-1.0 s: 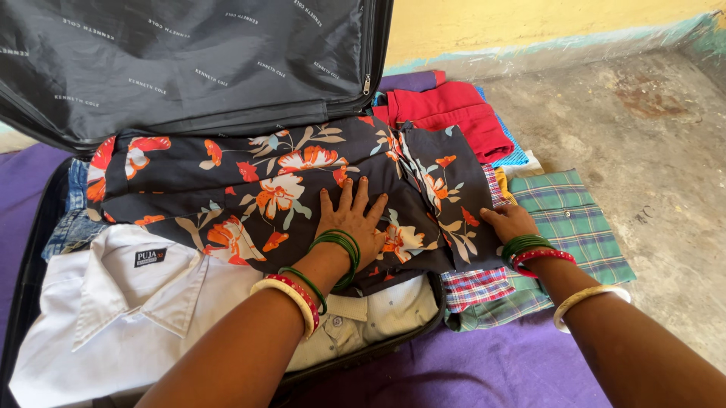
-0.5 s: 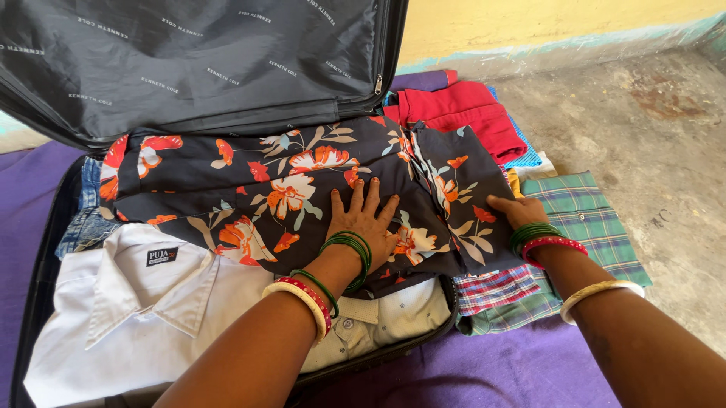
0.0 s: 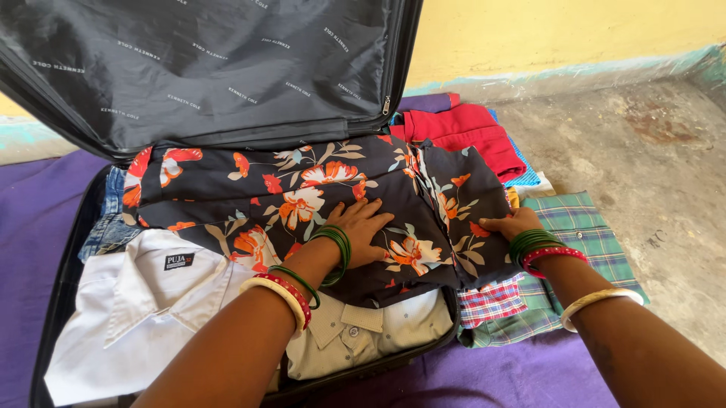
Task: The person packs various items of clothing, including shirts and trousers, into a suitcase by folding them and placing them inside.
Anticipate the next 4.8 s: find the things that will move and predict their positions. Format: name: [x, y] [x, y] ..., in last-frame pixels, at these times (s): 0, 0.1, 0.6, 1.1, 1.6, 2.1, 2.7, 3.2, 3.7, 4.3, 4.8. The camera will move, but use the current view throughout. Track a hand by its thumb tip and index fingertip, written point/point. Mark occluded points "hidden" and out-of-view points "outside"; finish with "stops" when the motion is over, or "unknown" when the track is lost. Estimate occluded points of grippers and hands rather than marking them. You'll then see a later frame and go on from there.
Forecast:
black floral garment: [331, 211] [328, 208] [313, 203] [318, 210] [315, 209] [304, 219] [300, 219] [295, 223] [300, 222] [313, 214] [314, 210]
left hand: [385, 259]/[388, 215] [383, 245]/[384, 211] [342, 206]/[346, 208] [362, 217]/[344, 203] [334, 218]/[323, 195] [261, 234]/[268, 221] [264, 235]/[247, 196] [230, 219]/[227, 217] [228, 215]/[219, 204] [310, 220]/[304, 172] [339, 231]/[335, 225]
right hand: [481, 222]/[489, 220] [479, 212]/[486, 208] [392, 221]/[395, 183] [419, 185]/[425, 171] [417, 202]/[430, 189] [416, 214]/[441, 188] [315, 238]/[307, 197] [314, 236]/[307, 201] [353, 196]/[353, 168] [409, 192]/[429, 199] [402, 197]/[415, 200]

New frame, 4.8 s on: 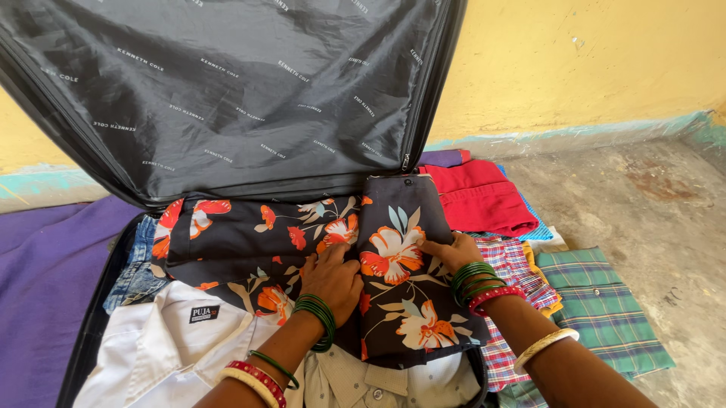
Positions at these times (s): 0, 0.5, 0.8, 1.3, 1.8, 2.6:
black floral garment: [335, 255] [360, 251] [395, 254] [359, 258] [362, 255] [354, 256]
left hand: [359, 277]/[355, 271] [376, 288]/[370, 255] [377, 295]/[377, 266] [349, 238]/[354, 243] [361, 264]/[339, 253] [265, 256]/[238, 233]
right hand: [419, 244]/[430, 246] [466, 224]/[471, 215] [493, 239]/[497, 230] [385, 248]/[388, 223] [426, 249]/[427, 242] [392, 253]/[397, 241]

